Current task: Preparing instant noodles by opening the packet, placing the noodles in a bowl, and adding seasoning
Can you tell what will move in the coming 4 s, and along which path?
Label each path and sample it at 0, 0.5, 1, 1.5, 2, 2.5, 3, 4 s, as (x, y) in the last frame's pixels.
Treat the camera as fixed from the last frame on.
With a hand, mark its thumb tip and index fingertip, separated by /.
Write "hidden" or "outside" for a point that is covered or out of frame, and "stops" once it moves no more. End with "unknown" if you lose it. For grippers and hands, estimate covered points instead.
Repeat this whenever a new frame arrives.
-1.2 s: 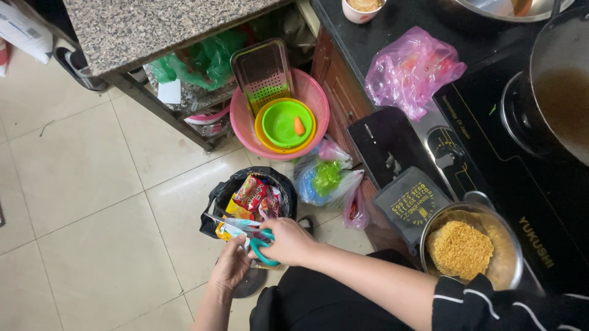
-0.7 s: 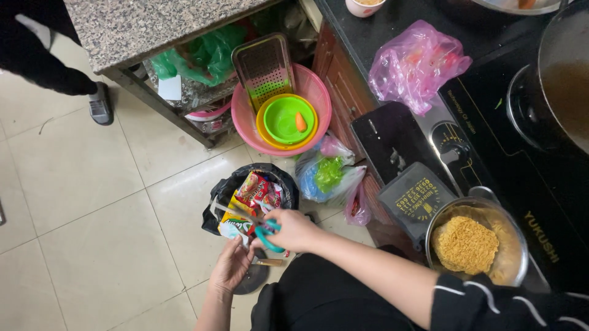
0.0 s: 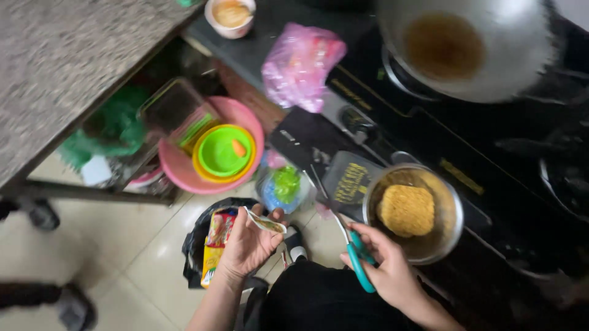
teal-handled scissors: (345, 234) (411, 235) (411, 235) (400, 236) (456, 254) (458, 251) (451, 245) (383, 230)
small white seasoning packet: (265, 222) (341, 200) (358, 204) (343, 210) (383, 202) (390, 205) (398, 208) (213, 249)
left hand: (243, 210)/(258, 214) (324, 177)/(337, 192) (342, 184)/(369, 181) (326, 193)/(351, 185) (376, 187)/(380, 181) (398, 226)/(420, 192) (406, 219)/(406, 186) (219, 266)/(214, 259)
right hand: (342, 258)/(347, 225) (400, 258)/(414, 230) (401, 259)/(414, 229) (392, 261)/(405, 230) (440, 270)/(458, 248) (443, 269)/(461, 248) (437, 264)/(454, 242) (379, 256)/(387, 227)

